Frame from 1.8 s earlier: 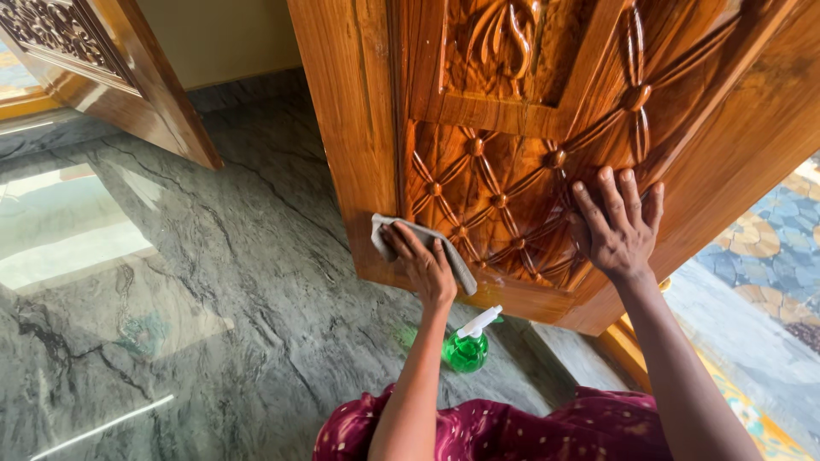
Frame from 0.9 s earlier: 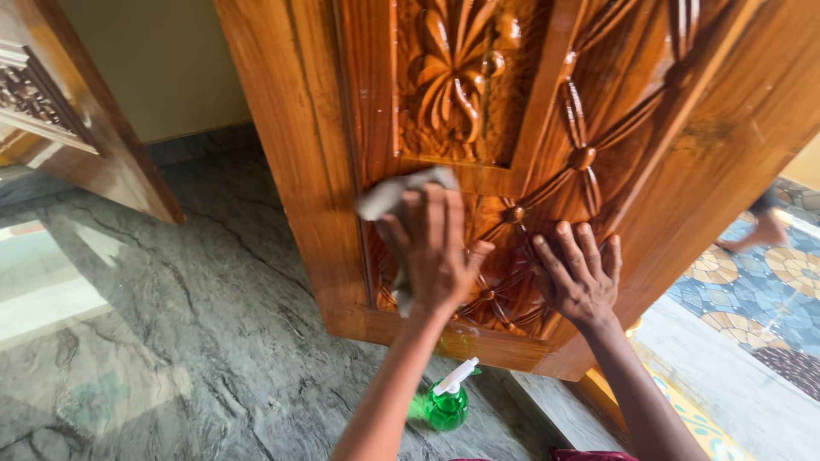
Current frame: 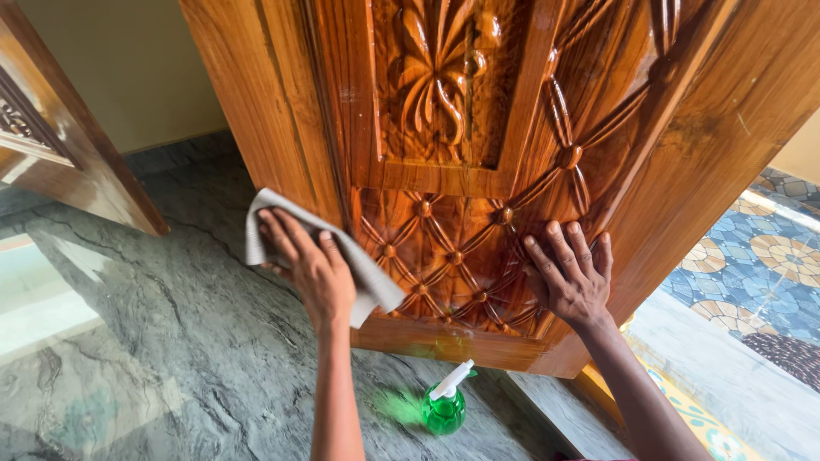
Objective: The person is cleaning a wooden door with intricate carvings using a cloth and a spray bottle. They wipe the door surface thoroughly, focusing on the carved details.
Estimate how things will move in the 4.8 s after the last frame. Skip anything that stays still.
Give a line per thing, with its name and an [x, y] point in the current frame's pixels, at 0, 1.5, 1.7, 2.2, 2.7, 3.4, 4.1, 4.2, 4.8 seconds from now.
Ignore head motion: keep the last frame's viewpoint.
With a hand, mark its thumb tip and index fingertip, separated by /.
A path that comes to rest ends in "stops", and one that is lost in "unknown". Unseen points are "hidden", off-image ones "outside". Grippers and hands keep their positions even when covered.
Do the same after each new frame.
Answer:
grey cleaning cloth: [320, 252] [347, 281] [397, 276] [454, 299] [344, 286] [450, 275] [640, 213] [610, 253] [631, 176]
left hand: [328, 232]/[282, 212] [356, 274]/[313, 256] [435, 284]/[393, 256] [486, 326]/[477, 283] [354, 274]/[313, 258] [460, 286]/[462, 256] [445, 274]/[412, 238] [446, 274]/[413, 240] [446, 290]/[413, 247]
right hand: [528, 263]/[528, 237] [527, 263]/[530, 237] [528, 261]/[530, 236] [526, 260]/[527, 236] [519, 264]/[520, 241] [453, 326]/[456, 288] [595, 231]/[626, 217] [581, 265]/[605, 254] [604, 185]/[623, 153]

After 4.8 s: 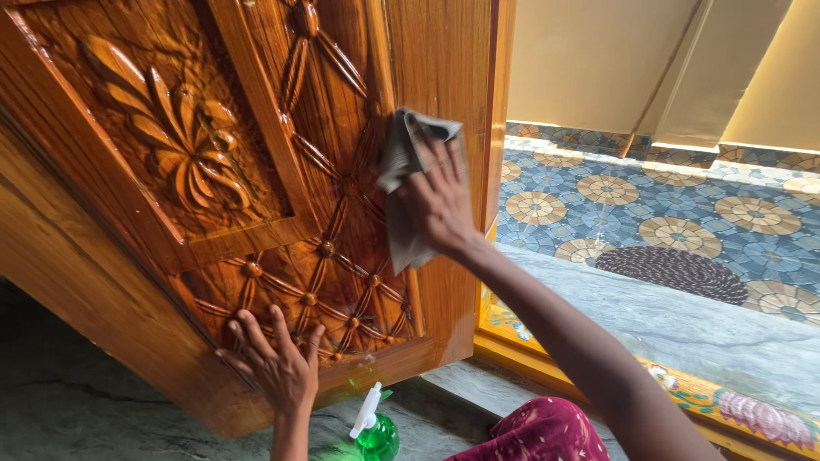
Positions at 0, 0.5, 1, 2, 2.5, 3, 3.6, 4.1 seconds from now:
grey cleaning cloth: [415, 179] [350, 253] [438, 137] [307, 144] [433, 108] [448, 255] [320, 323] [398, 300]
left hand: [321, 332]/[272, 306] [326, 347]/[274, 318] [330, 346]/[279, 319] [332, 345]/[281, 319] [330, 345]/[280, 318] [332, 345]/[279, 320] [322, 351]/[261, 329] [329, 347]/[264, 328]
right hand: [400, 193]/[401, 164] [345, 277]/[297, 265] [405, 167]/[424, 139] [275, 188]/[268, 119] [402, 122]/[436, 94] [434, 270]/[440, 233] [320, 365]/[280, 342] [399, 320]/[371, 305]

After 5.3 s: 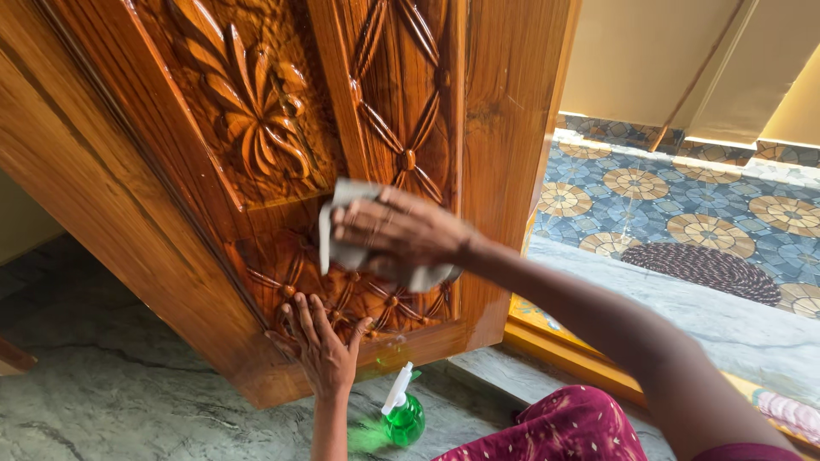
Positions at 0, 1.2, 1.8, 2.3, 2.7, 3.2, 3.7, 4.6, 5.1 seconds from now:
grey cleaning cloth: [382, 236] [442, 309] [474, 288] [449, 309] [482, 287] [464, 311] [451, 346] [328, 377] [468, 330]
green spray bottle: [402, 414] [402, 414] [402, 414] [402, 414] [408, 404] [424, 419] stops
left hand: [367, 322]/[311, 296] [367, 316]/[312, 294] [366, 316]/[310, 295] [408, 335]/[375, 321] [414, 404]/[403, 385] [413, 402]/[405, 363] [271, 345]/[241, 340] [248, 364]/[231, 358] [254, 357]/[245, 348]
right hand: [378, 271]/[341, 235] [454, 323]/[427, 315] [456, 303]/[480, 270] [440, 328]/[444, 303] [467, 298]/[487, 269] [466, 327]/[454, 311] [466, 344]/[436, 347] [358, 384]/[320, 386] [514, 344]/[457, 342]

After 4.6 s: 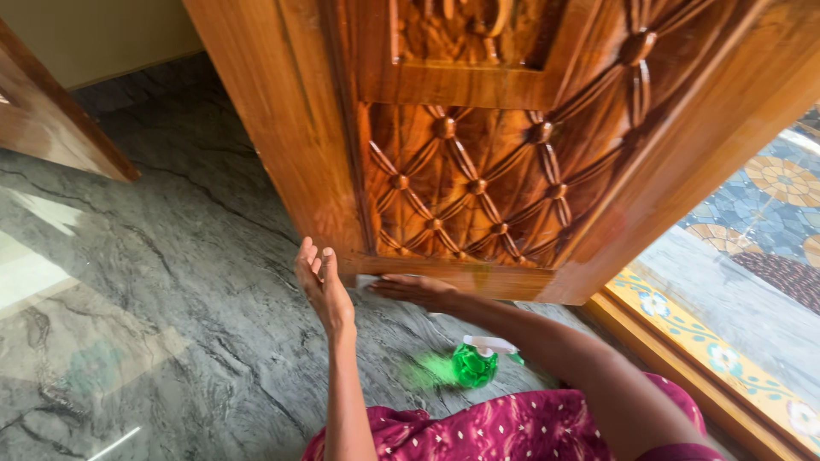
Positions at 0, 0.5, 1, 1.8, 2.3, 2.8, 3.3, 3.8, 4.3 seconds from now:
grey cleaning cloth: [384, 286] [541, 289] [450, 267] [300, 170] [352, 266] [352, 267] [298, 132] [502, 114] [665, 164]
left hand: [325, 251]/[307, 239] [333, 246]/[322, 233] [323, 246]/[319, 233] [291, 256]/[293, 241] [292, 256]/[294, 241] [294, 253]/[295, 240] [332, 249]/[331, 234] [341, 252]/[332, 238] [355, 252]/[329, 235]
right hand: [409, 301]/[375, 291] [587, 320]/[528, 298] [488, 283]/[432, 271] [312, 210]/[266, 172] [372, 283]/[328, 273] [376, 291]/[330, 275] [308, 177]/[261, 125] [483, 150]/[501, 70] [616, 167]/[672, 135]

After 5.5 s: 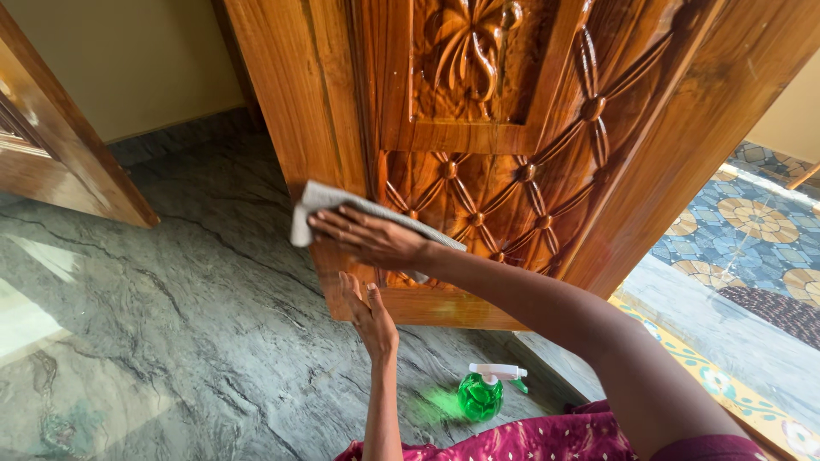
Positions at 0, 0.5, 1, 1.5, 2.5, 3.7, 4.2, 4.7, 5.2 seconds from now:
grey cleaning cloth: [359, 225] [443, 202] [574, 217] [506, 221] [444, 277] [550, 164] [646, 47] outside outside
left hand: [373, 282]/[341, 271] [395, 286]/[349, 268] [400, 291]/[349, 270] [382, 282]/[348, 269] [373, 282]/[344, 268] [575, 188]/[571, 142] [669, 87]/[699, 8] outside outside
right hand: [355, 262]/[315, 237] [418, 242]/[395, 200] [540, 240]/[538, 201] [473, 244]/[465, 206] [432, 295]/[401, 285] [640, 123]/[687, 64] [658, 123]/[700, 73] [670, 116]/[716, 66] [703, 82]/[731, 41]

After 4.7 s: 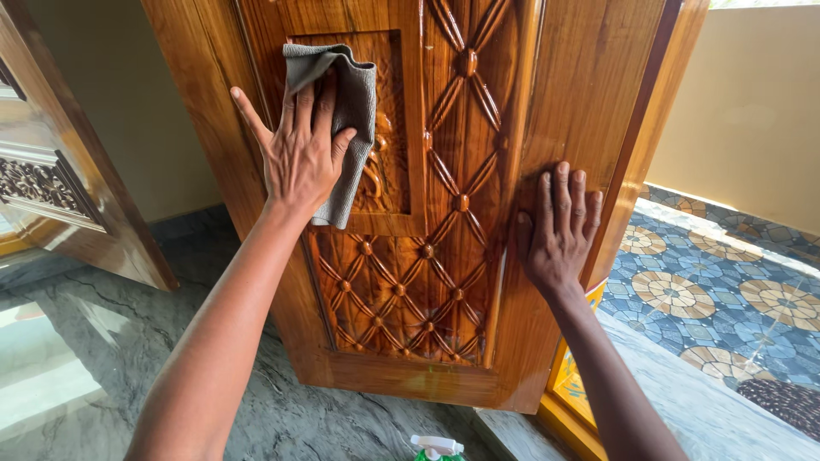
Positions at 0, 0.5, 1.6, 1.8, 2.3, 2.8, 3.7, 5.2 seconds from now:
grey cleaning cloth: [331, 122] [366, 117] [489, 77] [408, 75] [367, 115] [500, 140] [365, 92] [311, 111]
left hand: [356, 123]/[327, 80] [417, 124]/[381, 65] [518, 78]/[523, 16] [445, 66]/[423, 0] [406, 108]/[370, 52] [545, 175]/[550, 121] [416, 74]/[391, 13] [330, 75]/[289, 24]
right hand: [523, 209]/[548, 172] [535, 185]/[548, 156] [539, 185]/[551, 147] [540, 184]/[552, 148] [536, 189]/[550, 151] [536, 204]/[558, 156] [508, 229]/[527, 185] [502, 237]/[516, 196]

